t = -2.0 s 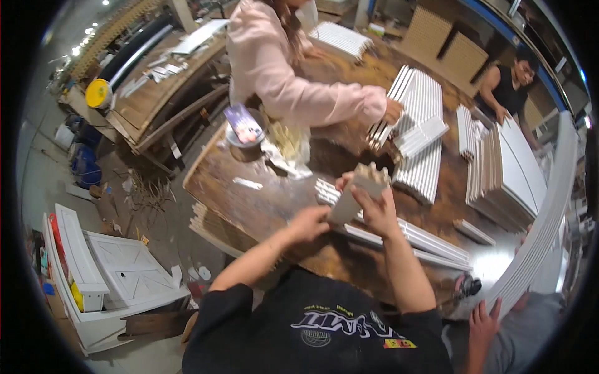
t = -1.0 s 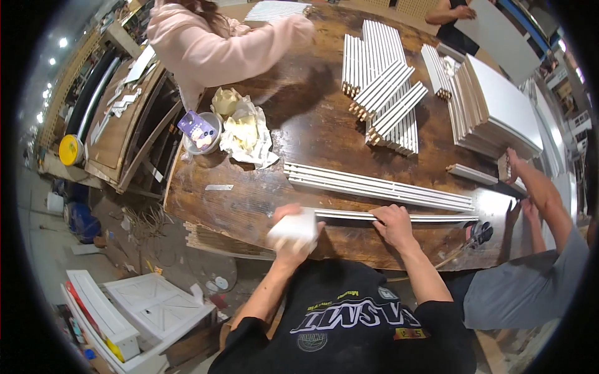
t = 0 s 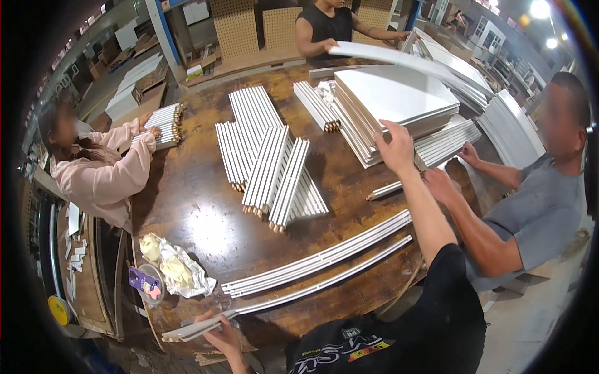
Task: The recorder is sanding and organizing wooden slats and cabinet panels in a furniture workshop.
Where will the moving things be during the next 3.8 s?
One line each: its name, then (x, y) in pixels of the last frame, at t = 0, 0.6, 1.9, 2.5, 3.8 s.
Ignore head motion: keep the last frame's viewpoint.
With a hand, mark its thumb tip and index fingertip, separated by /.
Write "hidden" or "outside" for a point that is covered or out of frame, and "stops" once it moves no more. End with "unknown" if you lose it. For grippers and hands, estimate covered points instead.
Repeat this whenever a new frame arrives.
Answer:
short white slat with dowel ends: (197, 328) (201, 327) (196, 325) (202, 331) (202, 301)
long white grooved rail: (329, 281) (327, 285) (331, 290) (324, 296) (269, 334)
large white cabinet panel: (404, 59) (404, 59) (422, 89) (417, 154) (316, 219)
left hand: (221, 314)/(206, 313) (224, 315)/(204, 310) (222, 314)/(213, 314) (223, 319)/(211, 319) (221, 311)/(200, 302)
right hand: (378, 137)/(384, 122) (369, 143)/(377, 130) (442, 147)/(440, 145) (433, 198)/(418, 188) (462, 191)/(457, 172)

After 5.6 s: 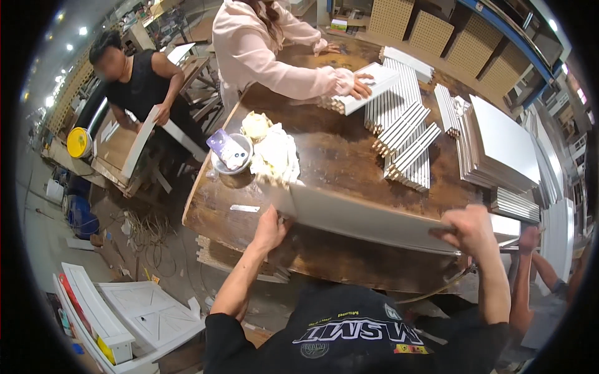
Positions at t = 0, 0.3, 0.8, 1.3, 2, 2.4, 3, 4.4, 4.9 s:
short white slat with dowel ends: (278, 196) (281, 190) (259, 161) (264, 172) (290, 185) (287, 192) (280, 201) (251, 184) (258, 179)
long white grooved rail: (379, 241) (383, 243) (397, 243) (377, 250) (358, 279) (338, 278) (347, 281) (389, 249) (384, 241)
large white cabinet panel: (370, 220) (376, 222) (398, 218) (393, 220) (380, 252) (360, 256) (373, 262) (394, 223) (388, 225)
pneumatic orbital sander: (479, 259) (479, 259) (479, 259) (474, 260) (248, 293) (233, 272) (224, 280) (178, 319) (178, 319)
left hand: (294, 216)/(290, 200) (300, 218)/(295, 199) (269, 152)/(264, 147) (284, 158)/(269, 152) (304, 177)/(283, 164) (303, 186)/(279, 170) (300, 196)/(275, 174) (262, 175)/(259, 165) (252, 166)/(256, 158)
right hand: (440, 234)/(450, 229) (437, 239)/(446, 229) (509, 266)/(511, 264) (478, 255)/(485, 248) (264, 300)/(262, 279) (243, 268)/(257, 243) (233, 270)/(244, 261) (407, 265)/(409, 264) (401, 274)/(403, 273)

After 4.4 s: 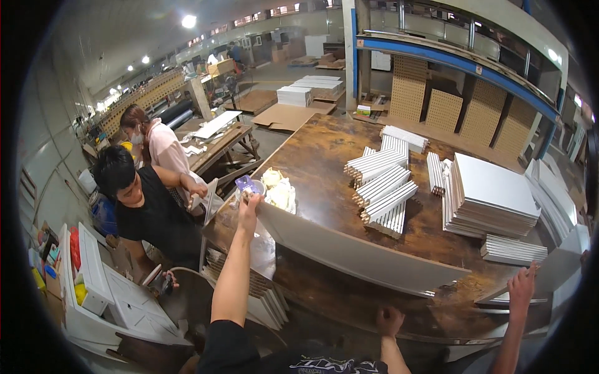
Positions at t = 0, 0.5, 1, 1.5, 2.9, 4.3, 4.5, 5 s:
short white slat with dowel ends: (250, 200) (256, 202) (252, 202) (230, 219) (220, 205) (314, 198) (309, 195) (315, 192)
long white grooved rail: (348, 275) (349, 273) (361, 280) (340, 274) (321, 282) (382, 265) (379, 264) (381, 259)
large white cabinet panel: (354, 252) (354, 259) (363, 268) (331, 285) (306, 272) (386, 247) stops
short white slat with dowel ends: hidden hidden hidden hidden (472, 240) (469, 276) (482, 294) (456, 280)
left hand: (257, 194)/(258, 191) (254, 190)/(259, 189) (247, 188)/(252, 191) (213, 201)/(221, 201) (211, 188)/(213, 186) (384, 231)/(376, 228) (381, 236)/(374, 227) (382, 238)/(374, 225)
right hand: (381, 310)/(384, 310) (371, 316)/(374, 315) (493, 287)/(483, 275) (461, 262)/(442, 250) (493, 227)/(492, 223) (484, 302)/(498, 296) (518, 288)/(521, 282) (490, 267)/(483, 265)

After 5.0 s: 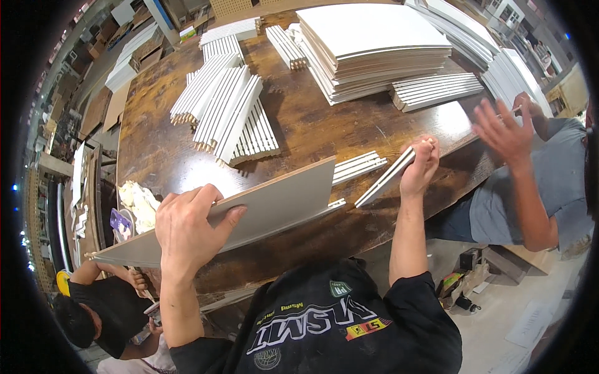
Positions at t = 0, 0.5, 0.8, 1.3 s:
short white slat with dowel ends: (388, 176) (371, 161) (367, 164) (359, 168)
left hand: (237, 208)/(212, 205) (235, 207)/(213, 201) (234, 212)/(213, 204) (239, 224)/(217, 219)
right hand: (431, 141)/(415, 135) (425, 110)/(409, 118) (416, 117)/(404, 121) (347, 174)/(365, 145)

